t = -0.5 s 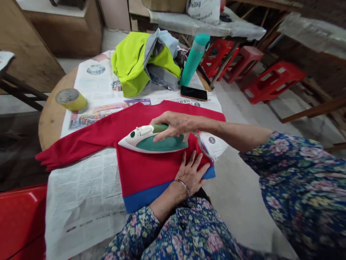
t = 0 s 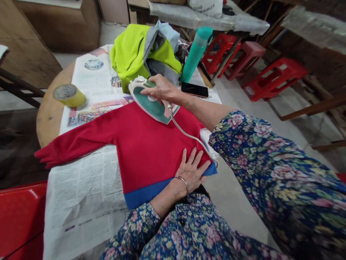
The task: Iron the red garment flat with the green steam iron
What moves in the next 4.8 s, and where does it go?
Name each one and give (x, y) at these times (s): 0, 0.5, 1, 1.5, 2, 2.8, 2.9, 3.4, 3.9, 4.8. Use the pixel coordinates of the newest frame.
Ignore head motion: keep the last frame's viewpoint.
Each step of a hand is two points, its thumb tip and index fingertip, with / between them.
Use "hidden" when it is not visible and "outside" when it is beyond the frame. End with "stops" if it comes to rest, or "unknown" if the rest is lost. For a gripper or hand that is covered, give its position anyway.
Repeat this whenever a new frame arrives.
green and white steam iron: (151, 100) (155, 127) (169, 162) (162, 158) (165, 158) (213, 177) (223, 169) (211, 151) (221, 137) (227, 128)
left hand: (205, 176)/(209, 162) (202, 173)/(208, 164) (199, 173)/(204, 168) (164, 121)/(173, 112) (173, 135)/(181, 129) (170, 130)/(179, 127) (171, 132)/(178, 127) (177, 135)/(178, 123) (179, 136)/(177, 123) (183, 148)/(184, 133)
right hand: (141, 94)/(148, 94) (149, 128)/(154, 124) (166, 167)/(166, 159) (161, 162)/(157, 149) (169, 165)/(165, 162) (215, 180)/(221, 178) (221, 166)/(227, 168) (210, 139)/(218, 144) (219, 122)/(225, 127) (224, 115)/(231, 116)

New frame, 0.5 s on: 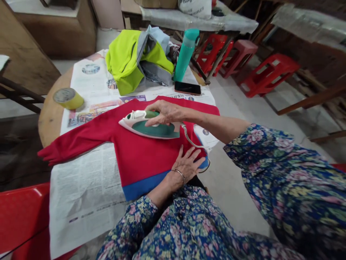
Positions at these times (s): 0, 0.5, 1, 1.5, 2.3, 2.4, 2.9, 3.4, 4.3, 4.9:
green and white steam iron: (150, 124) (163, 156) (157, 153) (160, 152) (206, 167) (214, 159) (203, 144) (212, 130) (217, 122) (180, 109)
left hand: (198, 167)/(204, 159) (195, 167)/(200, 162) (156, 117)/(165, 108) (169, 132)/(177, 126) (165, 128)/(174, 125) (167, 129)/(174, 124) (173, 132)/(173, 121) (175, 133)/(172, 120) (179, 145)/(179, 130) (179, 153)/(181, 135)
right hand: (144, 125)/(149, 121) (161, 160)/(161, 153) (156, 156)/(152, 145) (164, 159)/(160, 156) (207, 170)/(213, 168) (211, 156)/(218, 159) (202, 133)/(209, 137) (209, 117)/(214, 120) (214, 110)/(221, 111) (174, 101)/(177, 99)

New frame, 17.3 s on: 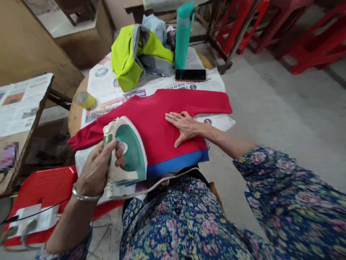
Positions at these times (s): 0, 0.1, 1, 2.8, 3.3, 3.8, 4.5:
green and white steam iron: (124, 151) (130, 141) (135, 117) (131, 114) (151, 107) (138, 113) (145, 131)
left hand: (125, 137)/(116, 148) (133, 126)/(124, 133) (137, 100)/(131, 102) (129, 98)/(127, 98) (156, 97)/(151, 99) (132, 94)/(131, 97) (127, 133)/(129, 125)
right hand: (170, 145)/(161, 118) (170, 149)/(162, 118) (162, 143)/(160, 120) (162, 141)/(159, 121) (162, 142)/(159, 122) (162, 141)/(159, 122) (161, 126)/(162, 122)

